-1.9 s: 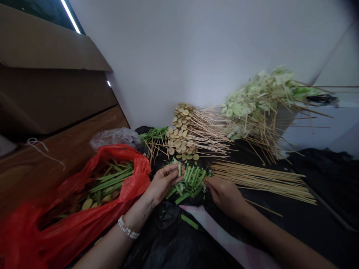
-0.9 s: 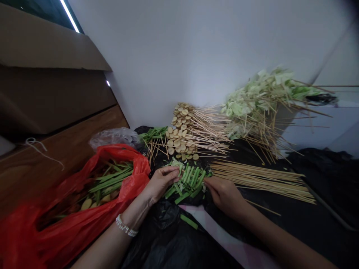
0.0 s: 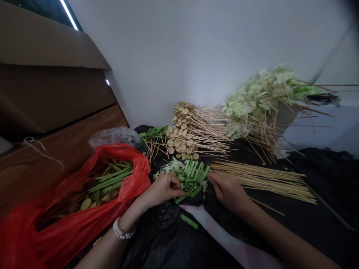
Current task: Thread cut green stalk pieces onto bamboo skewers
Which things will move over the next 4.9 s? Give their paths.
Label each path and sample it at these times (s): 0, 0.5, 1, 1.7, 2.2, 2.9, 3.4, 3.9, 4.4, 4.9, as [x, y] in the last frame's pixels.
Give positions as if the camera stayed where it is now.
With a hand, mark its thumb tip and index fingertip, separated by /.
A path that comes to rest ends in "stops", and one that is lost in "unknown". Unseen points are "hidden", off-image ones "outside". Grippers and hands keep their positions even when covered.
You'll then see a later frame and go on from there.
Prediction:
bamboo skewer with green stalk pieces: [201, 171] [201, 172] [203, 169] [198, 178] [197, 180] [194, 178] stops
cut green stalk piece: [188, 165] [188, 166] [189, 162] [186, 173] [185, 175] [183, 173] [184, 175] [184, 173] [183, 174] [181, 171]
cut green stalk piece: [182, 198] [181, 194] [176, 173] [178, 171] [180, 173] [176, 171] [177, 171] [180, 173] [179, 172] [177, 169]
left hand: [186, 194]/[181, 193] [184, 197]/[183, 194] [180, 176]/[180, 170] [179, 172]/[179, 168] [181, 175]/[180, 172] [182, 173]/[181, 171] [183, 174]/[183, 174] [181, 172]/[180, 172] [182, 174]/[181, 173] [178, 167]/[179, 167]
right hand: [212, 179]/[206, 181] [211, 179]/[206, 182] [212, 177]/[206, 179] [207, 184]/[204, 190] [207, 187]/[203, 193] [205, 185]/[200, 189] [206, 187]/[198, 189] [206, 186]/[199, 186] [205, 187]/[201, 195] [206, 185]/[198, 187]

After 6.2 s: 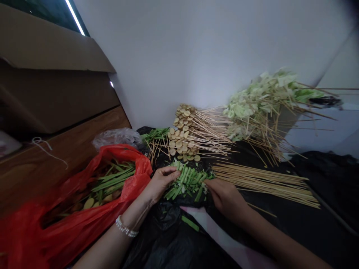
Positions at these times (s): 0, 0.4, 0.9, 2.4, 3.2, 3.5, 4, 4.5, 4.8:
bamboo skewer with green stalk pieces: [196, 179] [178, 164] [158, 134] stops
bamboo skewer: hidden hidden hidden [255, 180] [238, 184] [222, 184] [217, 181] [220, 186] [220, 187]
cut green stalk piece: [184, 174] [167, 158] hidden hidden hidden hidden hidden hidden hidden
cut green stalk piece: [180, 172] [163, 156] hidden hidden hidden hidden hidden hidden hidden
cut green stalk piece: hidden hidden hidden hidden hidden [190, 178] [184, 172] stops
left hand: [182, 173]/[179, 171] [163, 158]/[161, 158] [165, 158]/[173, 159] [180, 168]/[182, 170] [191, 187]/[198, 181] [191, 186]/[196, 181] [185, 175]/[186, 170] [186, 173]/[187, 171] [186, 174]/[188, 172]
right hand: [210, 187]/[201, 187] [219, 182]/[213, 183] [209, 155]/[206, 160] [230, 175]/[229, 177] [224, 186]/[224, 191] [208, 180]/[206, 184] [208, 178]/[199, 172] [206, 183]/[197, 178] [206, 184]/[197, 178]

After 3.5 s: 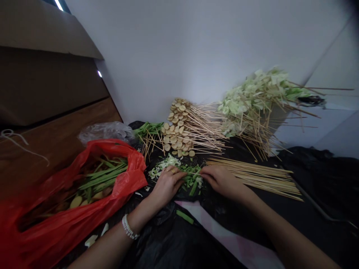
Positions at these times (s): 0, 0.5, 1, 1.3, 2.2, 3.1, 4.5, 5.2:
bamboo skewer: [216, 179] [212, 176] [214, 181] [214, 181] [214, 186] [215, 180] [214, 183] [214, 185]
cut green stalk piece: [185, 174] [179, 168] [179, 170] [179, 170] [182, 174] [196, 167] [193, 173] [191, 175]
cut green stalk piece: hidden hidden hidden hidden hidden [190, 188] [179, 168] [180, 169]
left hand: [185, 181]/[191, 176] [179, 171]/[181, 165] [180, 169]/[182, 167] [181, 170]/[182, 168] [182, 173]/[179, 172] [197, 199]/[199, 194] [180, 169]/[180, 165] [181, 171]/[180, 168]
right hand: [202, 175]/[200, 179] [202, 174]/[194, 168] [201, 178]/[191, 173] [200, 179]/[191, 174] [199, 181]/[191, 179] [202, 171]/[197, 172] [198, 177]/[194, 179] [198, 179]/[193, 181]

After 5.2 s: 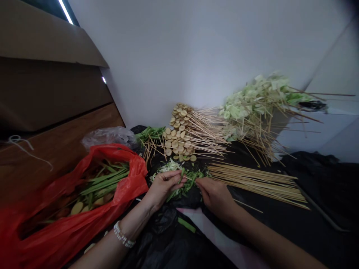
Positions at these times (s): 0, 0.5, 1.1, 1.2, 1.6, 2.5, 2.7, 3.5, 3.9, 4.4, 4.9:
bamboo skewer: [216, 191] [215, 193] [211, 193] [211, 192] [210, 197] [210, 186] stops
cut green stalk piece: [182, 174] [184, 177] [186, 178] [183, 175] [190, 181] [192, 176] stops
cut green stalk piece: hidden hidden hidden hidden hidden [171, 178] [174, 174] [174, 167] [175, 169] stops
left hand: [182, 177]/[182, 173] [184, 178]/[183, 173] [185, 178]/[184, 177] [184, 176]/[182, 175] [189, 184]/[187, 182] [174, 183]/[176, 184] [174, 175]/[175, 174] [175, 170]/[173, 167] stops
right hand: [200, 185]/[194, 187] [197, 185]/[192, 188] [196, 185]/[191, 189] [196, 184]/[191, 188] [195, 187]/[192, 194] [200, 181]/[197, 187] [200, 181]/[197, 186] [199, 182]/[197, 188] [200, 182]/[199, 189] stops

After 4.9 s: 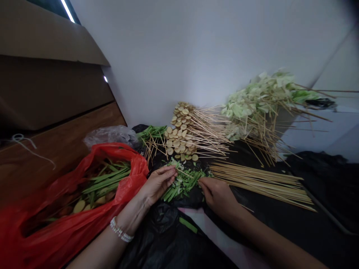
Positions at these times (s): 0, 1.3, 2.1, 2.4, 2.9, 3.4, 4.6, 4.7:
cut green stalk piece: [196, 179] [200, 173] [198, 178] [197, 178] [196, 180] [195, 181] [197, 176] [197, 176]
cut green stalk piece: [193, 178] [197, 171] [194, 176] [193, 177] [193, 178] [192, 180] [195, 174] [195, 174]
cut green stalk piece: [177, 170] [194, 170] [191, 175] [191, 175] [190, 177] [189, 178] [192, 173] [192, 173]
cut green stalk piece: hidden [173, 176] [176, 168] [177, 169] [177, 171] [177, 173] [189, 172] [189, 172]
left hand: [176, 172]/[175, 167] [173, 178]/[178, 174] [176, 170]/[175, 166] [176, 170]/[176, 166] [177, 172]/[176, 168] [177, 173]/[175, 170] [172, 197]/[171, 192] [171, 197]/[172, 192]
right hand: [201, 183]/[200, 191] [204, 178]/[201, 183] [202, 182]/[200, 189] [201, 183]/[200, 190] [201, 183]/[201, 192] [200, 185]/[200, 194] [202, 181]/[201, 189] [202, 181]/[201, 189]

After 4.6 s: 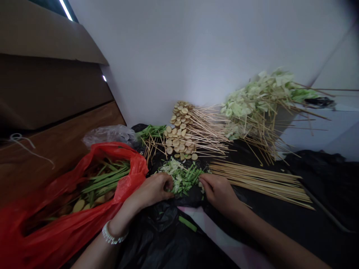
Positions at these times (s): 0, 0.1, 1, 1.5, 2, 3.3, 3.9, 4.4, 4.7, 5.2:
cut green stalk piece: [171, 190] [170, 190] [176, 177] [175, 168] [175, 169] [185, 172] [186, 171] [187, 170] [185, 172] [185, 173]
cut green stalk piece: hidden hidden hidden [167, 189] [167, 189] [167, 189] [168, 187] [173, 168] [173, 167] [173, 170]
left hand: [172, 196]/[171, 191] [171, 196]/[172, 191] [178, 180]/[178, 180] [177, 171]/[175, 167] [175, 169]/[175, 166] [180, 181]/[179, 178] [172, 188]/[170, 187] [175, 169]/[174, 167] stops

